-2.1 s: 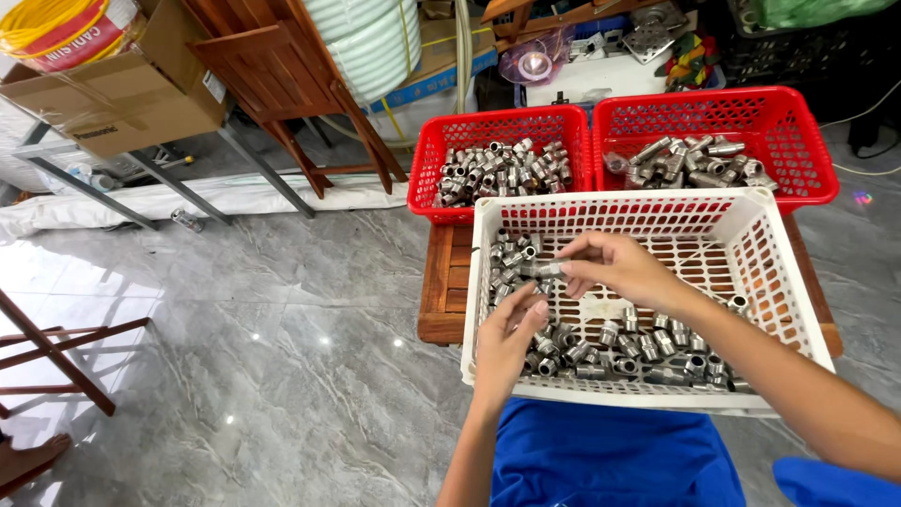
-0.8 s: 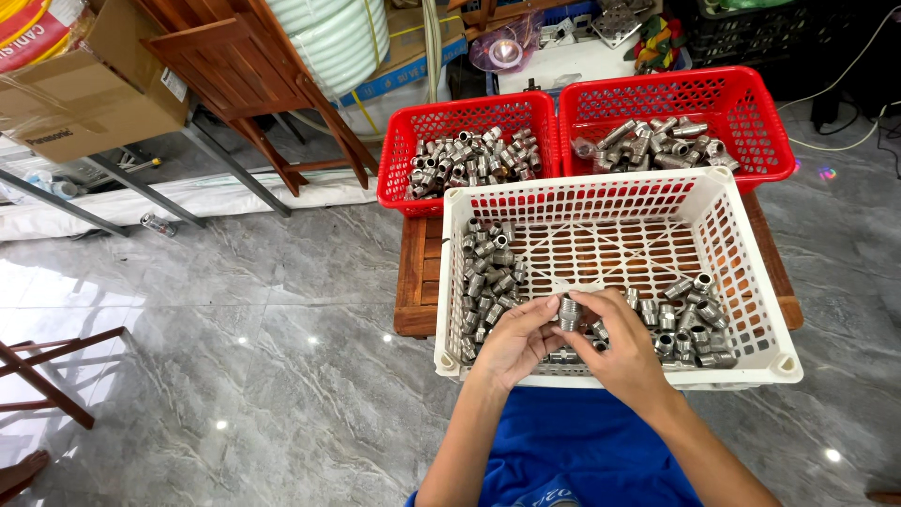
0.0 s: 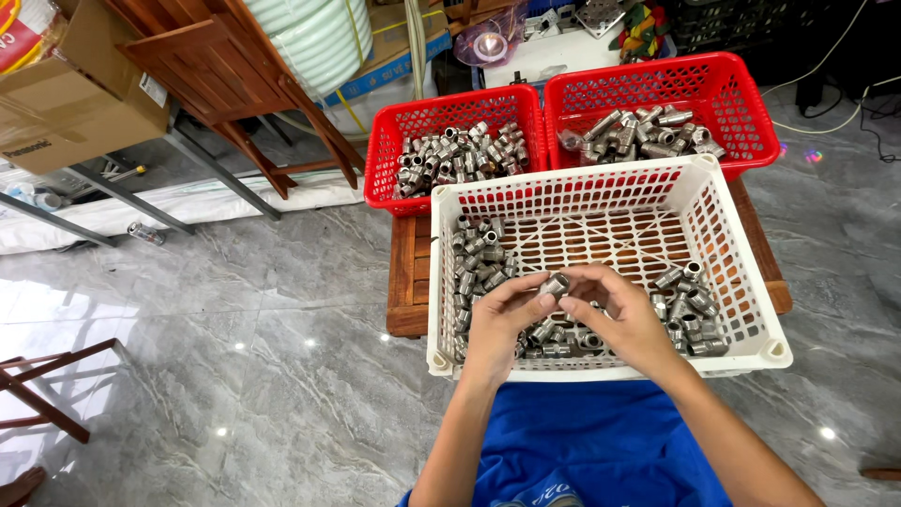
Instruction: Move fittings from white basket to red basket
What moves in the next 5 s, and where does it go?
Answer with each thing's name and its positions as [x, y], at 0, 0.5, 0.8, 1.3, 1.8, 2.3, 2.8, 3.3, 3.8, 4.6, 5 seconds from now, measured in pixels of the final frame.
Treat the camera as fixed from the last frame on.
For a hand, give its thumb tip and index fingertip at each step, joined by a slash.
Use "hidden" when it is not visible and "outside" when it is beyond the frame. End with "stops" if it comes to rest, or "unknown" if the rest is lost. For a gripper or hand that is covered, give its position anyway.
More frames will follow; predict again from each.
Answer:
steel threaded pipe fitting: [555, 287] [559, 293] [557, 294] [552, 307] [547, 307] [548, 310] [524, 140] hidden hidden hidden hidden
steel threaded pipe fitting: hidden hidden hidden hidden hidden hidden hidden hidden hidden [602, 293] [555, 291]
left hand: [552, 298]/[545, 273] [549, 304]/[540, 281] [548, 306]/[541, 283] [540, 298]/[544, 280] [535, 296]/[540, 281] [535, 298]/[541, 284] [508, 333]/[512, 322] [503, 334]/[509, 321] [506, 339]/[514, 326] [540, 312]/[544, 293] [546, 295]/[543, 284]
right hand: [565, 306]/[562, 274] [575, 307]/[562, 280] [575, 311]/[563, 282] [562, 329]/[556, 314] [552, 321]/[553, 286] [552, 325]/[549, 289] [531, 155]/[534, 150] [529, 144]/[527, 135] [652, 319]/[666, 308] [609, 296]/[602, 281] [572, 293]/[561, 277]

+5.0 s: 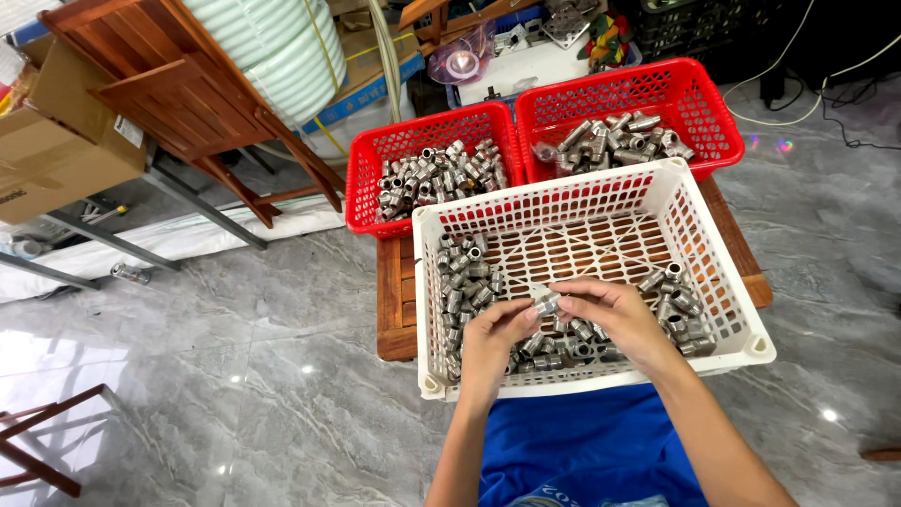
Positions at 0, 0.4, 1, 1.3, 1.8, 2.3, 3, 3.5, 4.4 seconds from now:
steel threaded pipe fitting: [548, 304] [545, 303] [547, 302] [549, 308] [547, 309] [536, 307] [550, 311] [550, 321] [546, 323]
left hand: [539, 309]/[535, 299] [537, 314]/[531, 300] [536, 302]/[536, 283] [536, 304]/[538, 288] [534, 303]/[537, 286] [525, 310]/[531, 284] [536, 326]/[537, 291] [552, 334]/[536, 300] [553, 334]/[541, 306]
right hand: [564, 305]/[552, 290] [557, 307]/[549, 281] [559, 319]/[556, 291] [553, 326]/[554, 292] [554, 325]/[555, 292] [554, 332]/[552, 294] [567, 315]/[558, 290] [564, 314]/[547, 294] [558, 330]/[545, 302]

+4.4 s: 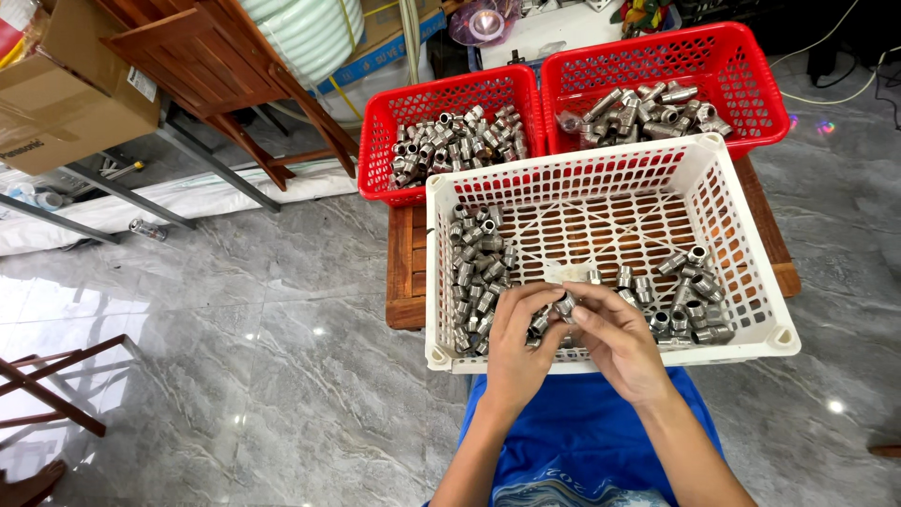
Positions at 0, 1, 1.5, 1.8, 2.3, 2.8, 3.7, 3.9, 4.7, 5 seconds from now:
steel threaded pipe fitting: [565, 307] [572, 310] [537, 274] [421, 116] hidden hidden hidden hidden hidden hidden
steel threaded pipe fitting: hidden hidden hidden hidden hidden hidden [489, 290] [524, 261] [558, 268] [560, 266]
left hand: [572, 318]/[562, 289] [567, 321]/[563, 296] [529, 287]/[522, 268] [424, 119]/[413, 114] [423, 142]/[415, 140] [435, 138]/[435, 122] [479, 305]/[477, 293] [513, 278]/[501, 262] [557, 281]/[545, 258] [555, 278]/[547, 258]
right hand: [577, 313]/[564, 285] [583, 325]/[575, 305] [581, 317]/[576, 280] [601, 324]/[590, 304] [625, 325]/[612, 310] [589, 270]/[577, 259] [487, 292]/[496, 290] [531, 268]/[534, 244] [574, 275]/[565, 250] [576, 276]/[567, 252]

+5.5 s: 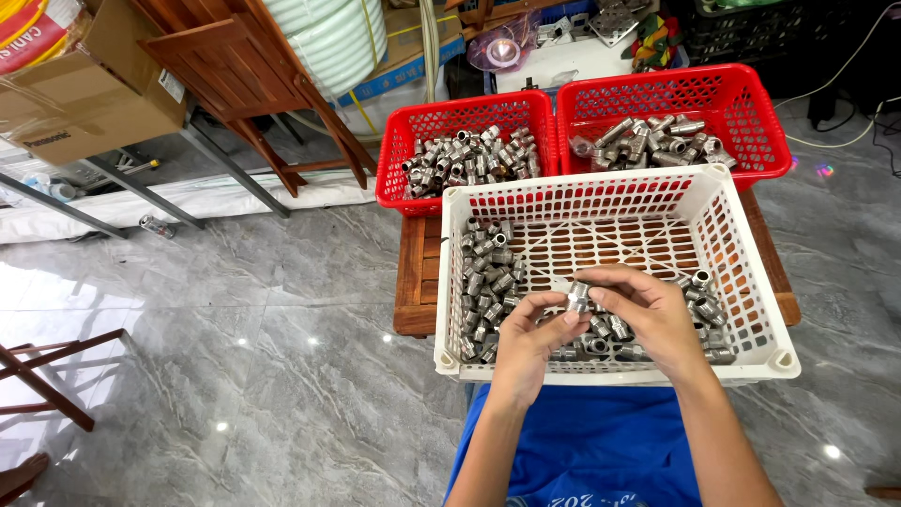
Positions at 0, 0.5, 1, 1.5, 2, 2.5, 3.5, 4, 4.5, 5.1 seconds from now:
steel threaded pipe fitting: [579, 299] [575, 295] [572, 297] [570, 301] [572, 311] [578, 315] [568, 302] [564, 312] stops
left hand: [576, 312]/[568, 299] [564, 301]/[565, 285] [558, 295]/[561, 277] [558, 300]/[567, 280] [561, 305]/[576, 284] [562, 316]/[579, 309] [564, 313]/[564, 295] [549, 302]/[552, 294] [548, 310]/[551, 301] [548, 299]/[558, 297]
right hand: [591, 294]/[580, 274] [589, 302]/[586, 289] [585, 312]/[581, 298] [577, 326]/[573, 313] [578, 333]/[578, 321] [591, 297]/[572, 290] [584, 287]/[573, 283] [581, 302]/[571, 313] [582, 296]/[571, 311] [585, 303]/[573, 314]

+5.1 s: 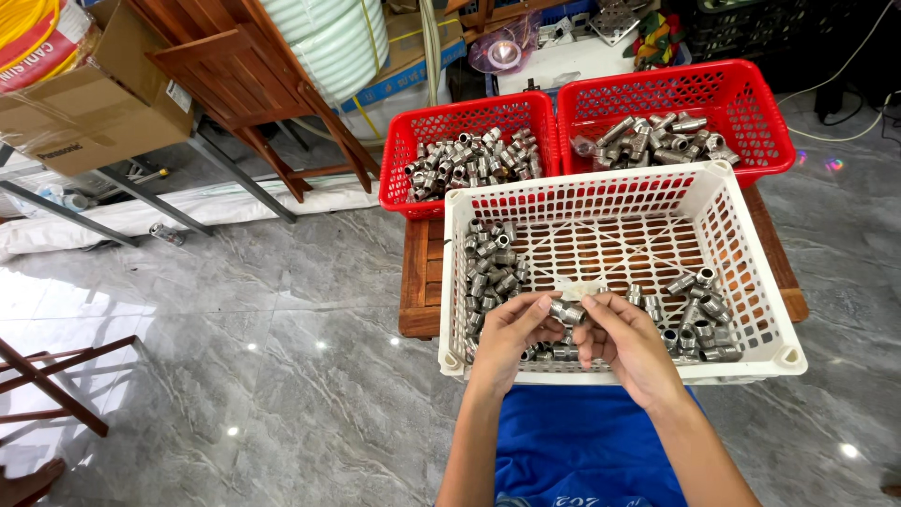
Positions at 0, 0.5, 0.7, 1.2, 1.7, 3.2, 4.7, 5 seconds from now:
steel threaded pipe fitting: [566, 313] [557, 312] [556, 312] [562, 316] [546, 216] hidden hidden hidden
left hand: [550, 299]/[560, 297] [547, 290]/[562, 293] [549, 291]/[560, 293] [547, 309]/[555, 293] [541, 215]/[540, 201] [529, 352]/[531, 337] [563, 321]/[560, 311] [567, 327]/[560, 316]
right hand: [587, 302]/[575, 314] [564, 331]/[564, 314] [561, 332]/[560, 316] [579, 326]/[565, 310] [596, 319]/[586, 297] [615, 353]/[614, 340] [571, 294]/[558, 285] [564, 294]/[554, 286]

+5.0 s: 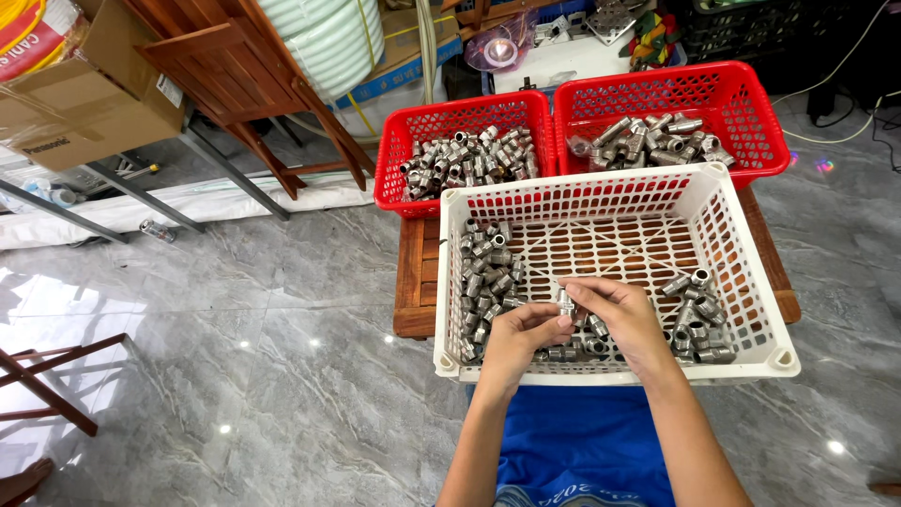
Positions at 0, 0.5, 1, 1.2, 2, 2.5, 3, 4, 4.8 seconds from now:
steel threaded pipe fitting: [566, 303] [565, 298] [563, 286] [565, 282] [569, 280] [581, 295] [572, 297] [570, 303] [562, 291]
left hand: [572, 319]/[564, 309] [568, 313]/[562, 301] [552, 289]/[554, 271] [553, 280]/[556, 263] [559, 276]/[561, 256] [568, 301]/[568, 278] [558, 298]/[561, 290] [569, 312]/[580, 317] [547, 289]/[554, 272]
right hand: [569, 286]/[559, 279] [571, 285]/[564, 273] [573, 300]/[568, 282] [574, 298]/[571, 285] [578, 299]/[578, 284] [606, 295]/[595, 293] [595, 292]/[578, 283] [552, 275]/[559, 291] [562, 311]/[571, 271]

